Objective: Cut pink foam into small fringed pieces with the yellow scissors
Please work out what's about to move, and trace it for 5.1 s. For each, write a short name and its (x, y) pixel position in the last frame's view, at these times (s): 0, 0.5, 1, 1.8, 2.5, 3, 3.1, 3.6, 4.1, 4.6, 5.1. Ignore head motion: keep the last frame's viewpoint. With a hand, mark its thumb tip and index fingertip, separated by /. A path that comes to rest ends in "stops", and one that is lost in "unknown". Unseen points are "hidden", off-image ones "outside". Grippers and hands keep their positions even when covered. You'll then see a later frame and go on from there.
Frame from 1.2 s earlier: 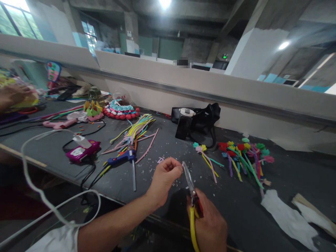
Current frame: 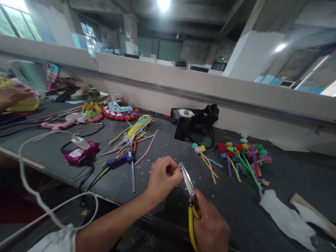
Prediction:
yellow-handled scissors: (193, 200) (193, 201) (196, 203) (215, 203) (216, 198) (214, 196) (210, 197) (192, 200) (189, 201) (189, 201) (190, 198)
small pink foam piece: hidden hidden hidden (191, 190) (197, 195) (196, 193) (194, 192) (183, 165) stops
left hand: (176, 170)/(176, 174) (181, 168)/(178, 171) (183, 170)/(180, 173) (185, 188)/(185, 189) (194, 196)/(195, 198) (194, 196)/(195, 196) (193, 194)/(193, 195) (184, 171)/(183, 171) stops
right hand: (197, 202)/(195, 190) (194, 201)/(195, 191) (195, 201)/(196, 192) (206, 195)/(206, 188) (203, 192)/(206, 182) (202, 190)/(204, 182) (201, 188)/(202, 181) (182, 195)/(185, 187) (182, 195)/(183, 191) (182, 196)/(183, 189) (182, 198)/(183, 188)

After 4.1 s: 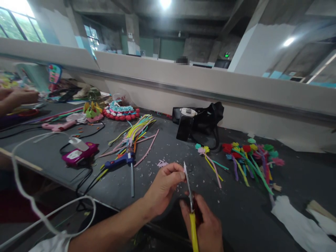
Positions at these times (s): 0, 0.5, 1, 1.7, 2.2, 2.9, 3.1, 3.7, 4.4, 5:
small pink foam piece: (185, 170) (185, 169) (184, 168) (179, 162) (182, 165) (182, 166) (183, 166) (188, 173) (186, 170) (187, 171)
left hand: (187, 177)/(184, 176) (186, 177)/(185, 177) (186, 176)/(184, 175) (180, 167)/(178, 169) (183, 173)/(181, 172) (183, 174)/(183, 172) (184, 175)/(183, 172) (189, 181)/(187, 180) stops
right hand: (183, 203)/(185, 197) (184, 203)/(185, 195) (184, 206)/(185, 193) (187, 207)/(192, 190) (187, 209)/(193, 194) (189, 208)/(194, 195) (189, 208)/(193, 196) (189, 206)/(191, 199) (187, 207)/(191, 197) (187, 208)/(190, 201)

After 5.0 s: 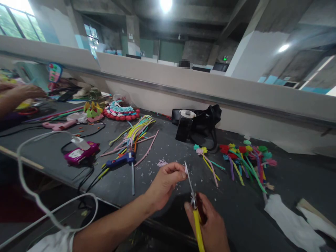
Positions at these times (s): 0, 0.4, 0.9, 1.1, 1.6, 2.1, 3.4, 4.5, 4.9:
yellow-handled scissors: (195, 206) (202, 207) (219, 203) (217, 205) (216, 207) (194, 207) (193, 210) (203, 207) (218, 205)
small pink foam piece: (186, 169) (188, 171) (192, 184) (193, 189) (197, 200) (188, 171) (188, 171) (187, 171) (192, 186)
left hand: (187, 176)/(186, 175) (189, 178)/(187, 178) (195, 202)/(195, 203) (196, 203)/(196, 203) (195, 205)/(196, 206) (189, 176)/(188, 176) (190, 178)/(188, 178) (188, 177)/(187, 178) (194, 203)/(196, 204)
right hand: (186, 204)/(189, 199) (191, 200)/(192, 197) (202, 196)/(205, 190) (203, 196)/(206, 189) (201, 198)/(203, 189) (187, 203)/(192, 193) (186, 203)/(193, 193) (192, 200)/(196, 193) (202, 196)/(207, 188)

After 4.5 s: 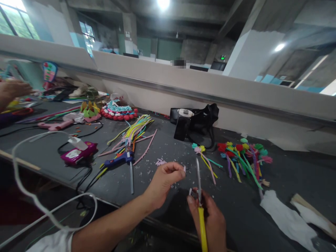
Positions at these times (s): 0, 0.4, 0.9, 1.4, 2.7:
yellow-handled scissors: (201, 204) (216, 202) (218, 203) (203, 203) (192, 207)
small pink foam piece: (185, 169) (190, 184) (196, 203) (188, 173) (183, 167)
left hand: (186, 175)/(185, 176) (192, 201)/(194, 202) (198, 202)/(198, 204) (189, 178)/(189, 179) (184, 171)/(183, 172)
right hand: (190, 198)/(194, 191) (200, 194)/(205, 186) (201, 194)/(205, 187) (194, 196)/(200, 187) (186, 202)/(192, 192)

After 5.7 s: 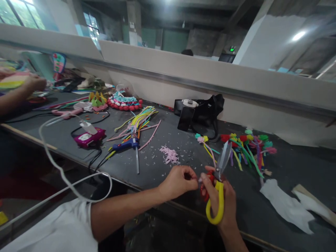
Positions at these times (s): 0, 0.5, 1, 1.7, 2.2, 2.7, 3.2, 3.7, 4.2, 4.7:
yellow-handled scissors: (218, 180) (209, 172) (193, 184) (194, 186) (193, 186) (193, 186) (213, 188) (217, 189) hidden hidden
small pink foam piece: (200, 180) (193, 170) (183, 145) (185, 148) (185, 148) (186, 150) (172, 168) (172, 172) (172, 178) (171, 175)
left hand: (196, 183)/(197, 184) (189, 173)/(190, 176) (185, 150)/(183, 151) (186, 153)/(185, 153) (186, 152)/(185, 153) (187, 156)/(186, 157) (170, 173)/(170, 175) (170, 175)/(169, 177) (168, 181)/(169, 183) (168, 177)/(167, 179)
right hand: (202, 172)/(206, 168) (195, 167)/(199, 162) (188, 178)/(193, 172) (191, 183)/(195, 175) (188, 181)/(191, 175) (188, 182)/(187, 182) (203, 184)/(201, 179) (205, 184)/(203, 180) unknown

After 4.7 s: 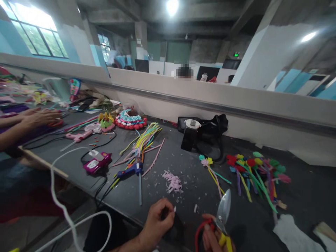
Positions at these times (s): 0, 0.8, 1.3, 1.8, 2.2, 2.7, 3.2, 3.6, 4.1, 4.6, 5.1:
yellow-handled scissors: hidden (212, 216) (203, 212) (197, 209) (185, 231) (189, 232) (190, 233) (191, 229) (192, 228) (197, 228) (207, 217)
small pink foam piece: (175, 209) (183, 197) (179, 202) (174, 208) (170, 187) (180, 188) (184, 190) stops
left hand: (171, 212)/(170, 215) (182, 201)/(180, 202) (179, 214)/(180, 217) (172, 215)/(172, 216) (171, 193)/(170, 195) (181, 194)/(179, 197) (185, 196)/(184, 198) (186, 195)/(184, 197) (188, 195)/(187, 197) (187, 195)/(186, 197) (187, 227)/(187, 230)

